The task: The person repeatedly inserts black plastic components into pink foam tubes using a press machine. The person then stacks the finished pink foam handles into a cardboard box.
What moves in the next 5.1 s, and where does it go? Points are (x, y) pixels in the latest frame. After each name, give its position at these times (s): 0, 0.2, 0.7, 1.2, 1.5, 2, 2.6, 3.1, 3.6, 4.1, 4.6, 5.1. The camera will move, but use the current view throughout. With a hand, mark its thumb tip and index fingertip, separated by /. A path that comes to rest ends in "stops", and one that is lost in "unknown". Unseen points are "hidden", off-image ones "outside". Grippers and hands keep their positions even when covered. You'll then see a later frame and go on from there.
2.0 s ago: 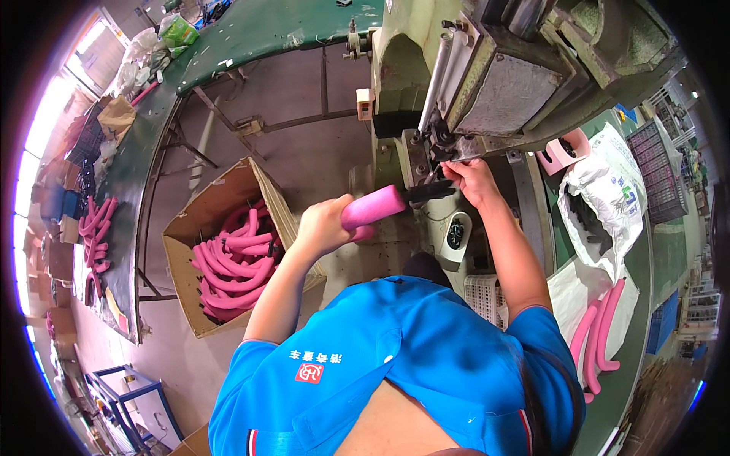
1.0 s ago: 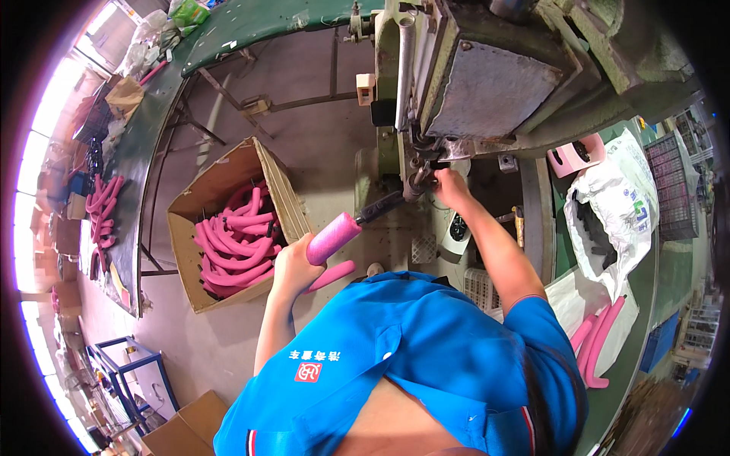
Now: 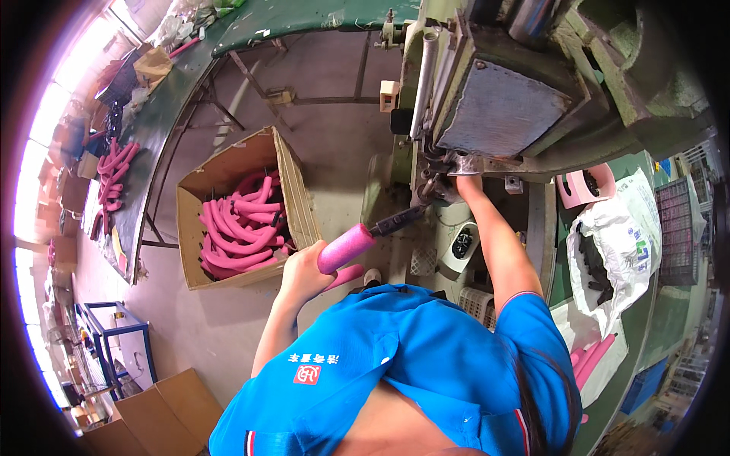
curved pink foam tube: (334, 255) (337, 254) (333, 259) (341, 254) (366, 281) (381, 269) (429, 297) (491, 301) (499, 307) (498, 310) (502, 289) (482, 295)
black plastic connector: (399, 220) (404, 221) (400, 221) (409, 222) (436, 287) hidden hidden hidden hidden hidden hidden hidden
left hand: (331, 268)/(326, 259) (335, 266)/(329, 257) (330, 272)/(324, 262) (339, 268)/(333, 257) (352, 289)/(357, 272) (396, 317)/(401, 299) (360, 217)/(355, 209) (506, 319)/(523, 278) (501, 323)/(510, 279) (487, 328)/(501, 298) (501, 305)/(507, 285) (486, 310)/(488, 287)
right hand: (453, 160)/(461, 154) (451, 160)/(458, 149) (450, 169)/(446, 172) (443, 171)/(435, 174) (463, 267)/(424, 272) (420, 298)/(410, 305) (498, 300)/(492, 287) (441, 329)/(450, 301) (501, 315)/(524, 293) (526, 298)/(523, 310) (571, 264)/(567, 262) (582, 257)/(579, 260)

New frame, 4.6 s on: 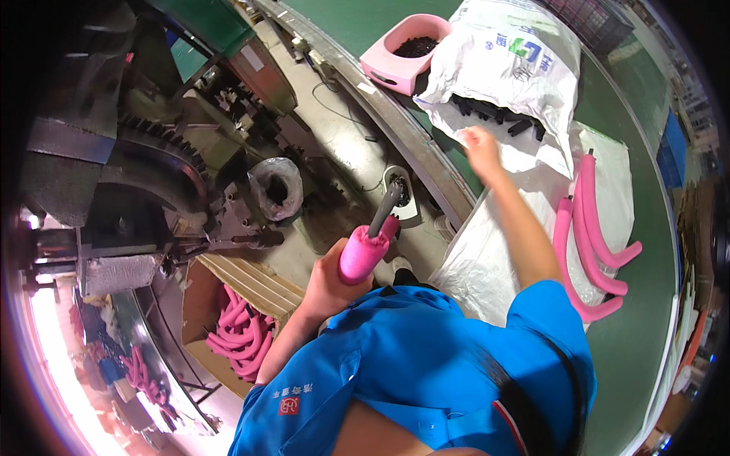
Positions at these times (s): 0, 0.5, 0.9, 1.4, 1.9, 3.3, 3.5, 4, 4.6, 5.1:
curved pink foam tube: (359, 260) (343, 282) (329, 299) (321, 329) (233, 286) (246, 262) (245, 260) (248, 265) (243, 285) (240, 313)
black plastic connector: hidden (466, 131) (370, 219) (330, 290) (267, 213) (274, 205) (291, 192) (304, 200) (262, 241) (243, 259)
left hand: (371, 274)/(364, 249) (359, 291)/(345, 270) (346, 309)/(329, 285) (335, 339)/(321, 320) (247, 287)/(234, 275) (253, 274)/(242, 260) (250, 276)/(241, 260) (252, 279)/(240, 260) (247, 296)/(237, 284) (248, 322)/(238, 311)
right hand: (462, 136)/(458, 137) (456, 123)/(458, 128) (382, 202)/(366, 205) (324, 268)/(330, 271) (257, 191)/(262, 187) (266, 184)/(275, 194) (275, 164)/(282, 167) (277, 168)/(286, 162) (255, 206)/(258, 209) (250, 230)/(239, 229)

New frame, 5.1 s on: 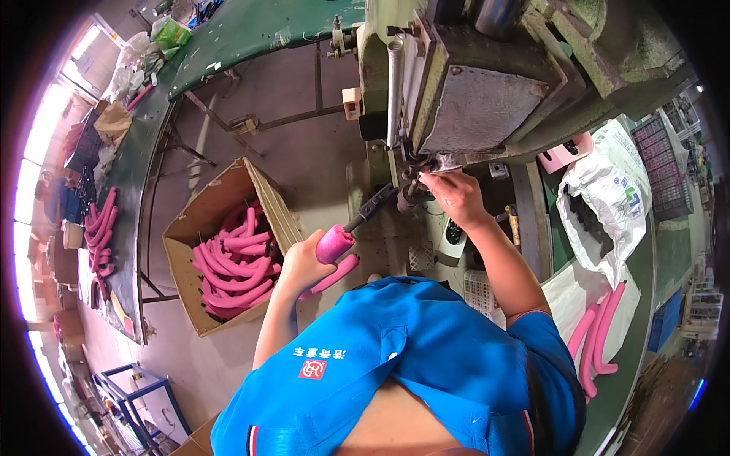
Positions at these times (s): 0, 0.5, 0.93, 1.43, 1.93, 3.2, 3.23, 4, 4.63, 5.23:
curved pink foam tube: (330, 249) (390, 286) (379, 273) (216, 265) hidden hidden hidden hidden hidden hidden
curved pink foam tube: (578, 333) (578, 333) (578, 333) (578, 333) (562, 356) (511, 251) (515, 250) (442, 256) (403, 195) (384, 205)
black plastic connector: (378, 201) (460, 285) (445, 294) (231, 236) hidden hidden hidden hidden hidden hidden
black plastic connector: hidden hidden hidden hidden hidden (544, 226) (540, 229) (456, 236) (420, 177) (424, 177)
left hand: (333, 263)/(327, 244) (389, 297)/(395, 270) (412, 302)/(413, 280) (236, 268)/(219, 242) (402, 271)/(406, 251) (435, 274)/(436, 247) (438, 273)/(439, 246) (395, 281)/(394, 257) (365, 223)/(365, 198) (367, 224)/(366, 213)
right hand: (427, 183)/(424, 175) (486, 264)/(438, 264) (457, 263)/(424, 277) (482, 248)/(485, 241) (544, 339)/(550, 332) (551, 221)/(537, 221) (548, 223)/(533, 221) (465, 215)/(459, 231) (432, 162)/(432, 162) (430, 153)/(425, 164)

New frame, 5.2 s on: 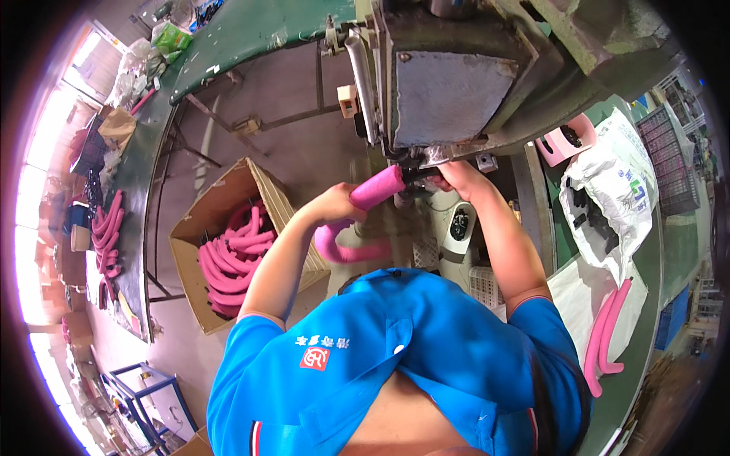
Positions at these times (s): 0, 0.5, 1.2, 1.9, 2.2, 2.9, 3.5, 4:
curved pink foam tube: (357, 202) (350, 201) (348, 197) (330, 237) (339, 246) (346, 253) (403, 289) (462, 258)
black plastic connector: (421, 173) (435, 173) (434, 160) (382, 197) (386, 197) (411, 237) (447, 290) (461, 252)
left hand: (362, 220)/(362, 210) (367, 219)/(367, 202) (362, 214)/(361, 202) (334, 259)/(333, 242) (343, 265)/(339, 247) (353, 277)/(354, 256) (390, 309)/(396, 283) (416, 281)/(414, 264)
right hand: (427, 148)/(423, 159) (419, 152)/(424, 153) (427, 151)/(434, 149) (417, 175)/(416, 172) (423, 174)/(423, 169) (419, 216)/(419, 230) (452, 262)/(419, 275) (490, 232)/(467, 241)

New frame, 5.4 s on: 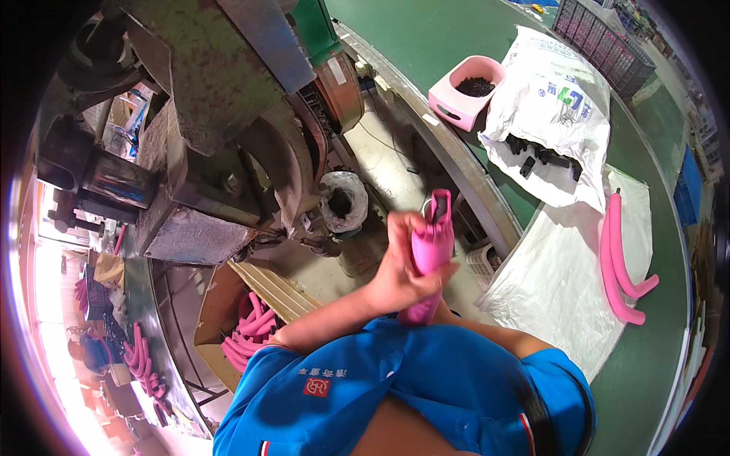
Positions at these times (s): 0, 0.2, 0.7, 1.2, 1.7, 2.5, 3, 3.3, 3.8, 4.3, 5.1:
curved pink foam tube: (430, 262) (411, 274) (402, 271) (412, 268) (398, 279) (359, 311) (358, 325) (368, 332) (328, 290) (289, 265) (295, 253)
black plastic connector: (527, 166) (527, 166) (527, 166) (527, 166) (527, 161) (380, 267) (372, 275) (374, 298) (342, 258) (303, 230) (345, 205)
left hand: (448, 268)/(421, 222) (433, 291)/(409, 243) (418, 295)/(401, 238) (428, 288)/(406, 228) (408, 299)/(410, 257) (377, 330)/(373, 291) (379, 342)/(382, 315) (381, 348)/(387, 322) (332, 303)/(317, 280) (290, 272)/(276, 256) (298, 264)/(288, 245)
right hand: (401, 317)/(401, 302) (401, 319)/(399, 302) (404, 287)/(414, 225) (401, 269)/(426, 257) (519, 162)/(534, 163) (396, 284)/(375, 260) (392, 295)/(370, 277) (400, 310)/(376, 297) (344, 226)/(351, 236) (312, 199)/(309, 182) (334, 182)/(344, 186)

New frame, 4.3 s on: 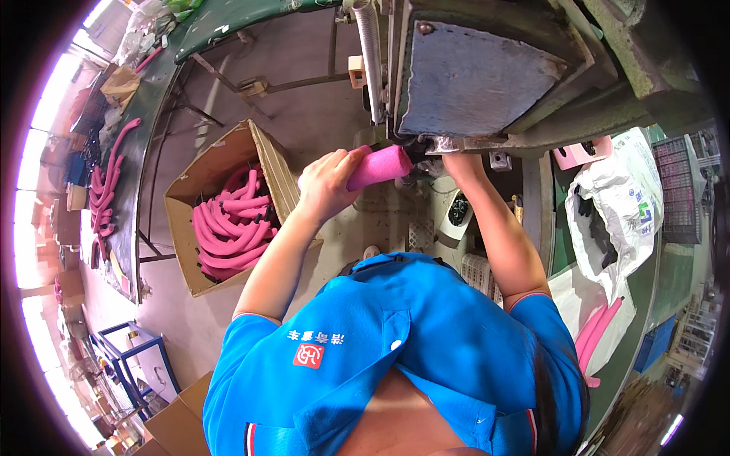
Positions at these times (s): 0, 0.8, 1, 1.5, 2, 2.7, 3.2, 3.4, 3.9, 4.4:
curved pink foam tube: (368, 171) (373, 162) (374, 167) (373, 163) (331, 199) (326, 223) (332, 232) (342, 246) (391, 298) (361, 284)
black plastic connector: (420, 149) (439, 150) (439, 155) (439, 149) (379, 193) (367, 196) (381, 204) (399, 231) (406, 263) (412, 300)
left hand: (360, 178)/(364, 154) (367, 174)/(371, 150) (365, 176)/(370, 154) (363, 173)/(370, 150) (326, 212)/(328, 193) (321, 236)/(322, 216) (328, 244)/(329, 222) (339, 259)/(341, 235) (383, 301)/(388, 280) (356, 291)/(359, 270)
right hand: (435, 126)/(439, 110) (438, 123)/(439, 131) (431, 125)/(435, 132) (434, 126)/(440, 130) (443, 141)/(443, 132) (429, 136)/(435, 124) (422, 148)/(420, 152) (438, 158)/(422, 165) (420, 265)/(405, 292) (397, 287)/(401, 296)

